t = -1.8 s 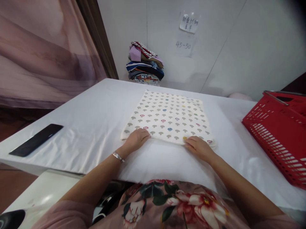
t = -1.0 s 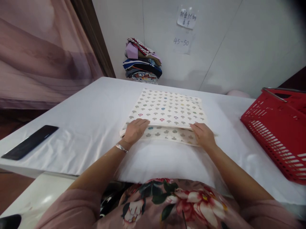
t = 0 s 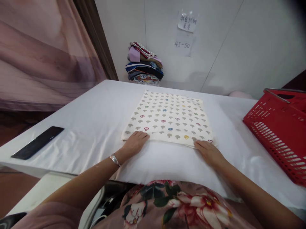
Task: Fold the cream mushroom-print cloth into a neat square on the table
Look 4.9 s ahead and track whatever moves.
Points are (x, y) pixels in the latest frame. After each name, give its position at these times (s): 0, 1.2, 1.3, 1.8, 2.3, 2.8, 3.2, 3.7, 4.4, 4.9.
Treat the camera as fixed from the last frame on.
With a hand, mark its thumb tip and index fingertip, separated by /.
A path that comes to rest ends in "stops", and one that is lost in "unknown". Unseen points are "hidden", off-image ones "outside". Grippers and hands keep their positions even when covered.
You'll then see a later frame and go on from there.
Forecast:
left hand: (144, 140)/(150, 138) (148, 129)/(152, 131) (148, 133)/(152, 135) (147, 136)/(151, 136) (148, 135)/(151, 135) (143, 137)/(149, 134) (124, 136)/(131, 135) (130, 136)/(137, 130) (144, 137)/(147, 131) (144, 123)/(147, 118)
right hand: (201, 149)/(193, 145) (206, 138)/(198, 136) (206, 141)/(198, 140) (211, 147)/(203, 143) (185, 143)/(178, 139) (168, 139)/(162, 136) (164, 142)/(159, 141) (161, 142)/(158, 142) (214, 149)/(208, 142) (184, 115)/(184, 110)

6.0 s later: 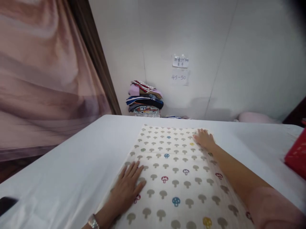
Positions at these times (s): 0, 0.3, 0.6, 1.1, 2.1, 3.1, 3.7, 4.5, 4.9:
left hand: (142, 183)/(144, 167) (146, 166)/(146, 157) (151, 142)/(148, 136) (149, 141)/(145, 135) (149, 140)/(145, 135) (148, 139)/(144, 133) (130, 187)/(134, 174) (123, 222)/(134, 208) outside/(181, 226)
right hand: (195, 138)/(196, 134) (194, 138)/(197, 134) (194, 138)/(197, 134) (180, 136)/(183, 129) (190, 133)/(192, 129) (206, 164)/(207, 153) (249, 184)/(236, 175) outside/(240, 220) outside

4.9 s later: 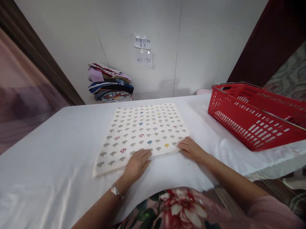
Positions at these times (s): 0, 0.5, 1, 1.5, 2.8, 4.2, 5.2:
left hand: (149, 160)/(151, 155) (159, 154)/(160, 152) (159, 153)/(160, 151) (159, 154)/(160, 151) (164, 151)/(165, 151) (167, 151)/(167, 150) (169, 154)/(169, 155)
right hand: (181, 150)/(177, 148) (187, 145)/(183, 145) (188, 145)/(183, 144) (189, 148)/(183, 147) (189, 139)/(185, 138) (183, 145)/(178, 143) (180, 149)/(176, 150)

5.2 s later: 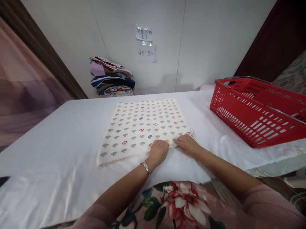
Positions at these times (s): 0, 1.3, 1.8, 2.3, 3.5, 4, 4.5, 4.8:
cream mushroom-print cloth: (145, 125) (148, 126) (147, 126) (145, 128) (145, 148) (146, 133) stops
left hand: (167, 148)/(167, 149) (128, 157)/(133, 157) (125, 158)/(130, 156) (119, 158)/(126, 156) unknown
right hand: (178, 144)/(175, 144) (171, 149)/(170, 149) (163, 149)/(157, 149) (174, 146)/(165, 144) (206, 157)/(204, 160) (178, 113)/(176, 113) (173, 111)/(171, 111) (174, 112)/(172, 111)

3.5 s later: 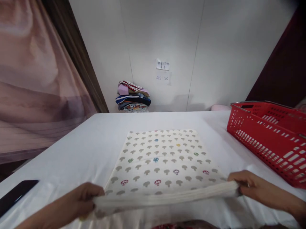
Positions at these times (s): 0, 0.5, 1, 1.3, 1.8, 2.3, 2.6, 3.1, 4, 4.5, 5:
cream mushroom-print cloth: (163, 167) (162, 150) (160, 148) (161, 148) (162, 148) (161, 148) (160, 147) (159, 148) (164, 148) stops
right hand: (236, 189)/(233, 193) (195, 133)/(192, 133) (189, 130)/(186, 129) (189, 130)/(187, 129) (189, 130)/(189, 129) (192, 131)/(194, 133) (192, 132)/(194, 134) (191, 130)/(195, 132) (186, 133)/(187, 128) (178, 144)/(176, 139) (178, 145)/(176, 140)

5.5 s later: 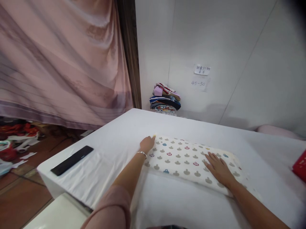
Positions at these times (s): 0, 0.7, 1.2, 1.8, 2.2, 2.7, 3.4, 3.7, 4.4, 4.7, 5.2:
left hand: (155, 137)/(152, 141) (155, 136)/(153, 137) (155, 135)/(153, 137) (157, 134)/(154, 136) (166, 136)/(165, 135) (168, 139)/(169, 139) (167, 139)/(171, 139) (168, 140)/(174, 137) (174, 140)/(175, 139) (177, 137)/(175, 139) (178, 138)/(177, 137)
right hand: (206, 163)/(205, 156) (206, 164)/(205, 156) (206, 163)/(205, 156) (205, 163)/(204, 155) (205, 161)/(204, 154) (207, 148)/(206, 146) (210, 149)/(209, 150) (211, 150)/(209, 151) (211, 151)/(208, 149) (210, 146)/(208, 147) (209, 146)/(207, 147)

